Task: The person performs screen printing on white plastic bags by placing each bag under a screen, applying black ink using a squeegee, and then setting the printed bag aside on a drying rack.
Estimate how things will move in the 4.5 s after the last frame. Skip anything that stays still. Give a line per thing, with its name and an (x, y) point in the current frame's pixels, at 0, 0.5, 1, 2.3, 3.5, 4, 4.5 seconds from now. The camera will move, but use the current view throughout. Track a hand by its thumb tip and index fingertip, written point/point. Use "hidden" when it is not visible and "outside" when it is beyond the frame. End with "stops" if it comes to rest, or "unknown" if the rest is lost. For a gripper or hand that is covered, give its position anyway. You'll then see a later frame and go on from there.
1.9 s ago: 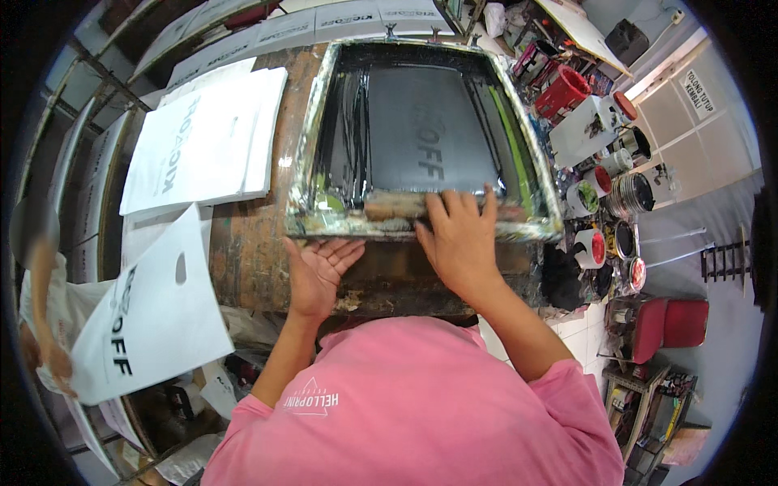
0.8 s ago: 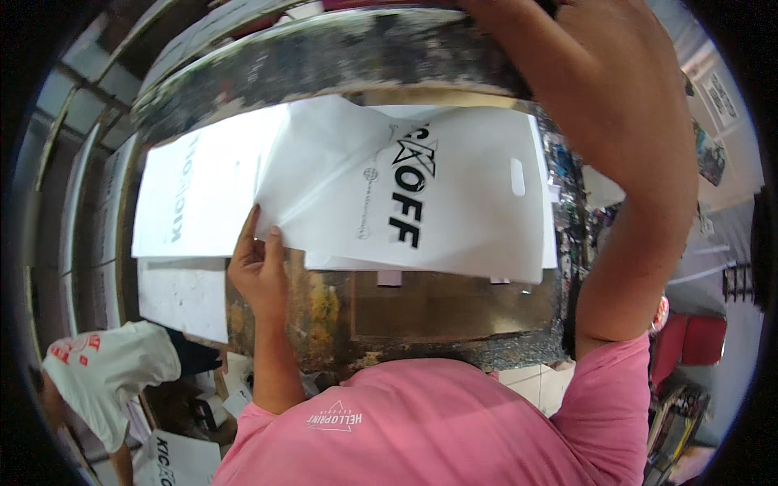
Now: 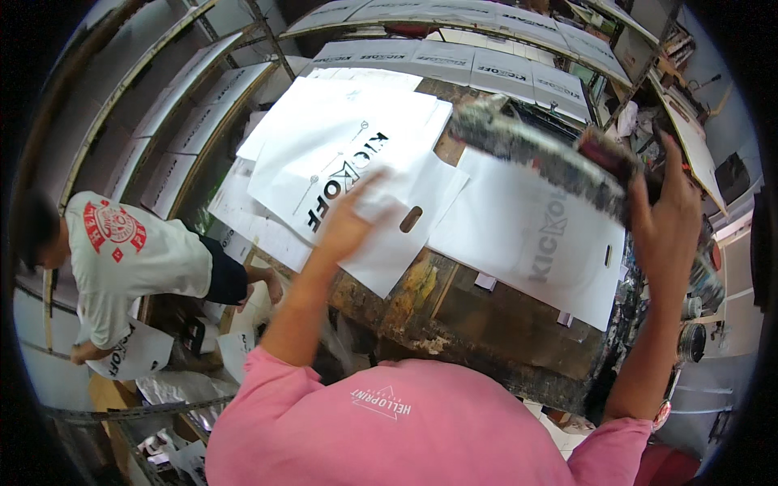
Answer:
paint-stained screen printing frame: (565, 164) (533, 223) (535, 227) (594, 159) (588, 148) (556, 220) (533, 229)
wooden squeegee: (632, 168) (526, 310) (555, 181) (637, 145) (647, 145) (563, 283) (559, 155)
white plastic bag: (535, 237) (535, 237) (535, 237) (535, 237) (319, 167) (328, 179) (328, 179)
left hand: (374, 208)/(357, 165) (414, 282)/(446, 288) (403, 294)/(433, 296) (479, 296)/(460, 245) (230, 186)/(218, 173) (397, 257)/(451, 258) (397, 278)/(432, 294)
right hand: (634, 180)/(657, 139) (514, 321)/(523, 296) (539, 184)/(548, 173) (650, 147)/(662, 164) (645, 146)/(663, 131) (565, 287)/(561, 261) (544, 153)/(547, 141)

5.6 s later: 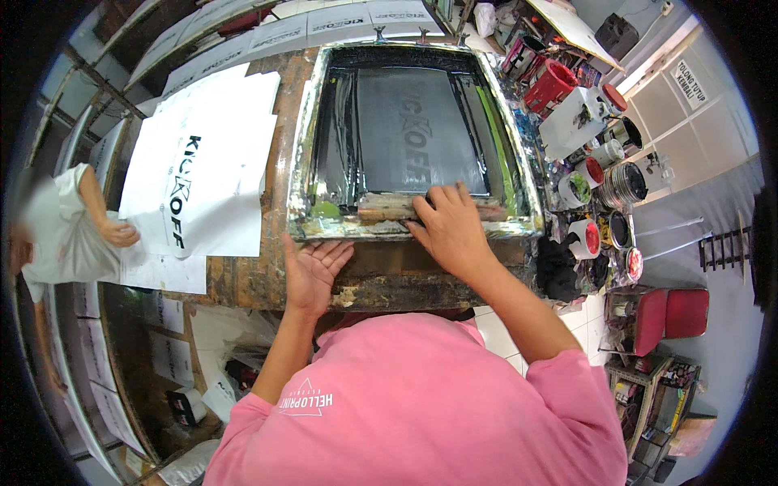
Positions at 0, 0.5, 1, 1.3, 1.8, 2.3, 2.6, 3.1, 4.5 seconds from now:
paint-stained screen printing frame: (413, 136) (401, 62) (380, 20) (387, 21) (367, 38) (355, 49) (375, 77) (406, 127) (412, 84)
wooden squeegee: (432, 209) (424, 41) (428, 0) (430, 15) (431, 13) (431, 24) (443, 74) (419, 222) (460, 123)
white plastic bag: (371, 116) (371, 116) (397, 110) (374, 123) (217, 163) (187, 203) (173, 189) stops
left hand: (278, 232)/(324, 230) (350, 218)/(313, 183) (343, 144)/(321, 129) (282, 161)/(265, 145) (133, 201)/(125, 188) (140, 258)/(123, 263) (225, 191)/(213, 174) (277, 242)/(327, 236) (228, 216)/(291, 176)
right hand: (413, 222)/(422, 201) (418, 49)/(448, 42) (426, 10)/(455, 2) (426, 24)/(454, 15) (434, 17)/(455, 4) (447, 32)/(458, 7) (442, 86)/(454, 37) (403, 237)/(405, 213) (423, 143)/(443, 108)

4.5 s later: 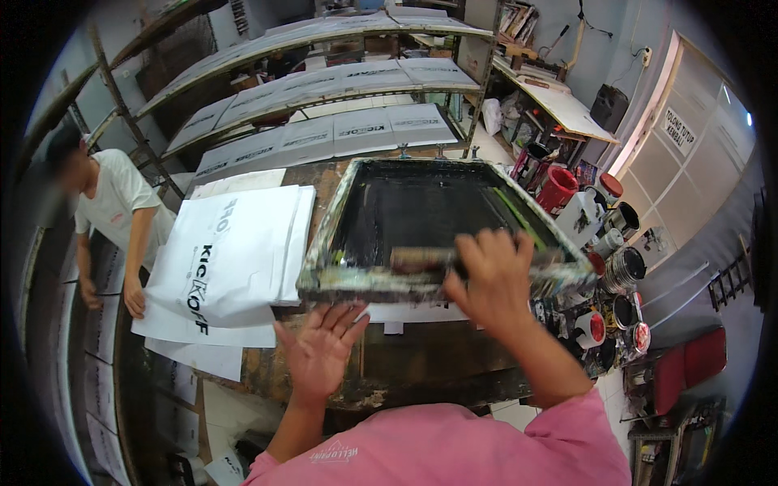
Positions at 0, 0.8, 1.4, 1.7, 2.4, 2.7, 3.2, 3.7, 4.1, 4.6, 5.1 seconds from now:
paint-stained screen printing frame: (435, 228) (415, 198) (408, 207) (396, 205) (418, 252) (425, 262) (426, 264) (423, 263) (422, 268) (396, 210) (381, 169)
wooden squeegee: (474, 260) (447, 176) (448, 177) (446, 172) (451, 299) (428, 207) (424, 229) (443, 327) (445, 321) (427, 178) (436, 212)
white plastic bag: (413, 312) (413, 312) (373, 277) (270, 281) (247, 247) (247, 247) (247, 247) (247, 247) (247, 247) hidden hidden
white plastic bag: hidden hidden hidden (407, 268) (407, 268) (407, 268) (407, 268) (407, 268) (407, 268) (407, 268) (405, 237)
left hand: (279, 328)/(333, 299) (386, 312)/(365, 290) (281, 274)/(272, 256) (188, 285)/(181, 264) (304, 330)/(359, 322) (324, 347)/(367, 348) (325, 352)/(364, 354) (327, 346)/(363, 345) (317, 342)/(360, 337) (388, 336)/(350, 303) (325, 279)/(308, 259)
right hand: (444, 279)/(461, 248) (454, 191)/(468, 166) (450, 183)/(469, 166) (446, 183)/(471, 162) (453, 300)/(445, 275) (421, 213)/(415, 200) (409, 240)/(416, 228) (428, 339)/(436, 323) (429, 332)/(440, 312) (438, 180)/(456, 175) (414, 117)/(443, 141)

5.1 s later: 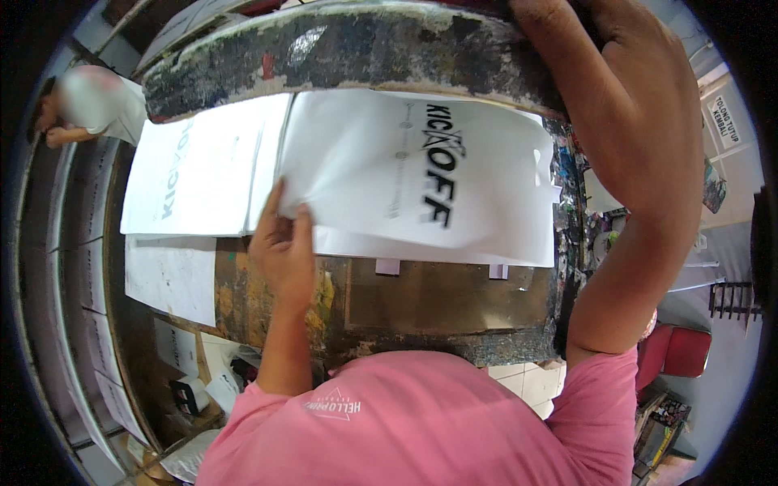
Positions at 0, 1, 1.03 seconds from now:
paint-stained screen printing frame: (383, 51) (428, 169) (432, 180)
wooden squeegee: (486, 146) (483, 229) (483, 240)
white plastic bag: (419, 170) (178, 252) (178, 252)
left hand: (300, 208)/(278, 181) (249, 292)/(318, 239) (245, 284)/(324, 249)
right hand: outside/(532, 19) (461, 244)/(489, 184) (457, 259)/(477, 204)

